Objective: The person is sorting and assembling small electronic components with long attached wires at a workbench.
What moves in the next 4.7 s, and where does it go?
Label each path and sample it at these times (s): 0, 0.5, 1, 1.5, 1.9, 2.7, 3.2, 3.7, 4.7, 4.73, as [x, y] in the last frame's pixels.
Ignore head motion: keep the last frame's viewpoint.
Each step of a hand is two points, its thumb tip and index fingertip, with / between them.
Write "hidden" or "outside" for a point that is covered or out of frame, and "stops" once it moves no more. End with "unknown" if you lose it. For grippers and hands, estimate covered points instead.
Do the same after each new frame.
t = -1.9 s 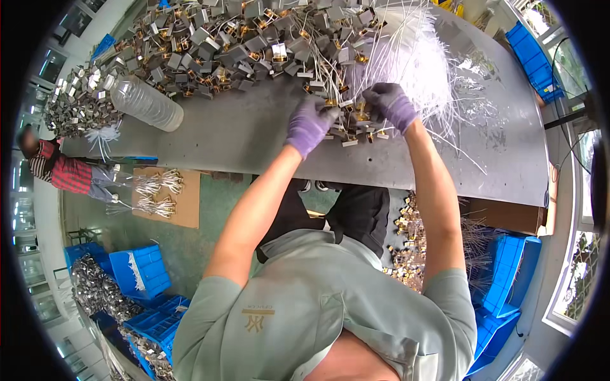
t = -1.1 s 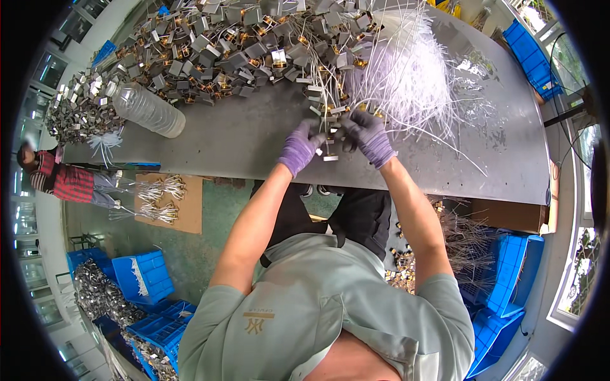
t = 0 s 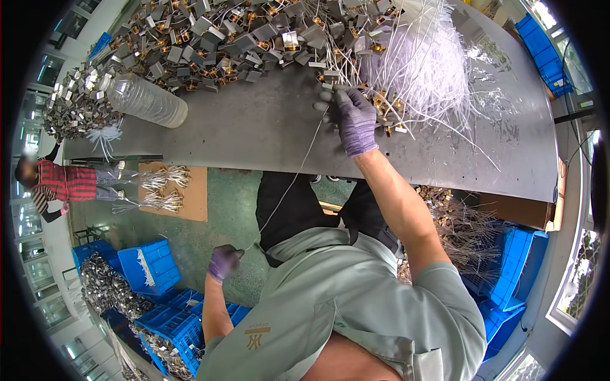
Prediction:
metal component with long white wire: [294, 179] [295, 166] [304, 159] [359, 149] stops
metal component with long white wire: hidden hidden hidden hidden hidden [318, 83] [256, 116] [250, 140] [346, 168] [345, 167]
small bunch of translucent white sleeves: hidden hidden hidden hidden [463, 124] [513, 115] [483, 122] [431, 138] [439, 108] [439, 107]
left hand: [242, 253]/[238, 261] [245, 224]/[246, 234] [291, 134]/[307, 136] [272, 139]/[269, 130] [242, 176]/[242, 173] [323, 87]/[319, 79] [234, 167]/[233, 164] [220, 227]/[224, 239] [259, 218]/[258, 222] [258, 218]/[256, 222]
right hand: [340, 90]/[332, 88] [322, 133]/[315, 133] [315, 139]/[318, 147] [458, 92]/[460, 92] [465, 126]/[465, 123] [518, 112]/[517, 113] [485, 122]/[484, 122] [434, 133]/[431, 131] [452, 99]/[444, 97] [453, 98]/[445, 95]

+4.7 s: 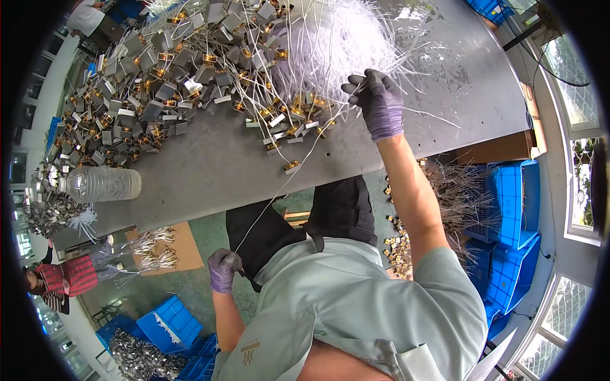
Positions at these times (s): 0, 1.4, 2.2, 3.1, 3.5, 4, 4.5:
metal component with long white wire: [286, 186] [271, 172] [306, 174] [299, 135] hidden hidden hidden
metal component with long white wire: hidden hidden hidden hidden [282, 165] [246, 194] [237, 201]
small bunch of translucent white sleeves: [360, 88] [239, 88] [310, 132] [294, 97] hidden hidden hidden
left hand: [232, 256]/[234, 259] [256, 196]/[258, 201] [292, 200]/[291, 206] [291, 155]/[276, 141] [290, 172]/[283, 160] [238, 247]/[242, 247] [221, 281]/[223, 283]
right hand: [371, 72]/[363, 73] [289, 95]/[284, 99] [329, 143]/[329, 143] [297, 107]/[300, 108] [320, 82]/[310, 86] [243, 125]/[238, 127] [254, 102]/[248, 104]

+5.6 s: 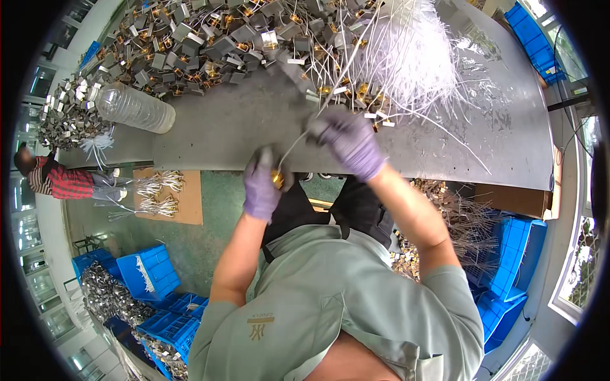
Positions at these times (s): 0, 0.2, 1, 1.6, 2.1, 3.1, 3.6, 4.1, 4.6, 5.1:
metal component with long white wire: [294, 146] [325, 128] hidden hidden hidden hidden hidden hidden hidden hidden
metal component with long white wire: hidden hidden [290, 124] [274, 158] [294, 146] [252, 102] [264, 127] [358, 120] hidden hidden
left hand: [268, 150]/[283, 151] [314, 112]/[312, 105] [274, 148]/[277, 157] [228, 237]/[231, 245] [253, 194]/[257, 194] [144, 43]/[168, 19] outside unknown
right hand: [317, 118]/[316, 120] [333, 98]/[333, 102] [310, 87]/[303, 86] [321, 71]/[314, 71] [310, 97]/[309, 106] [290, 138]/[293, 138] [267, 124]/[268, 144] [375, 73]/[358, 88] [441, 109]/[447, 103] [470, 129]/[467, 130]

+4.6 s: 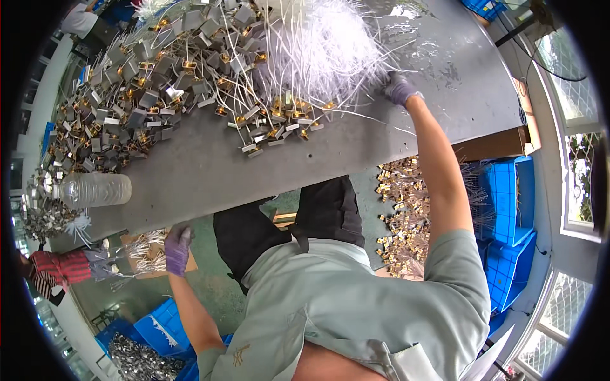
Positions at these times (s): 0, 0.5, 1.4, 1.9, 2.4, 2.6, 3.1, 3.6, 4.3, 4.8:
metal component with long white wire: hidden [223, 114] [226, 164] [216, 205] [203, 228] [215, 209] [223, 210] [185, 203] [207, 221] [257, 189]
left hand: [187, 230]/[187, 224] [227, 119]/[223, 114] [225, 216]/[227, 216] [229, 268]/[235, 269] [219, 289]/[226, 294] [221, 280]/[228, 286] [228, 250]/[233, 258] [105, 166]/[114, 139] [52, 113]/[47, 112] unknown
right hand: [379, 88]/[385, 80] [413, 98]/[411, 100] [239, 114]/[234, 114] [209, 96]/[206, 92] [200, 101]/[200, 97] [244, 73]/[238, 71] [228, 156]/[224, 156] [203, 195]/[209, 195] [159, 200]/[170, 202] [240, 137]/[240, 147]

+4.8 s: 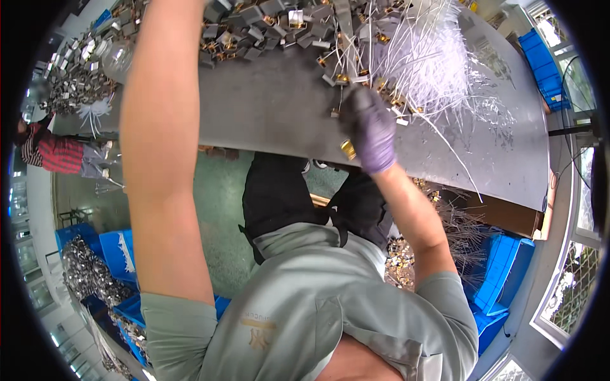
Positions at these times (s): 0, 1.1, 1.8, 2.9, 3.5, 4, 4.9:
metal component with long white wire: hidden [285, 136] [293, 132] [307, 136] [300, 122] [327, 114] [341, 113]
right hand: [364, 87]/[348, 97] [319, 71]/[312, 73] [362, 49]/[352, 50] [336, 101]/[329, 103] [309, 110]/[311, 123] [364, 63]/[361, 77] [460, 125]/[462, 127]

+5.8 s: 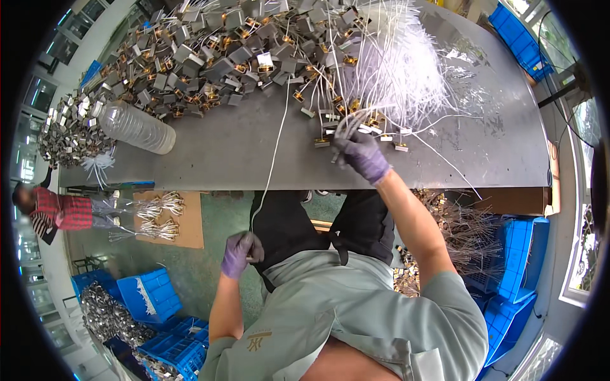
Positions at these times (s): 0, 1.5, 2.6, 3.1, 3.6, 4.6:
metal component with long white wire: [274, 157] [288, 178] [311, 171] [327, 116] hidden hidden
metal component with long white wire: hidden hidden hidden hidden [311, 75] [277, 172]
left hand: [251, 232]/[258, 246] [238, 262]/[238, 273] [261, 232]/[263, 242] [319, 127]/[326, 133] [333, 87]/[323, 79] [256, 245]/[254, 253]
right hand: [342, 141]/[339, 140] [327, 97]/[319, 99] [354, 110]/[345, 111] [326, 132]/[324, 137] [388, 86]/[386, 93] [289, 127]/[283, 124]

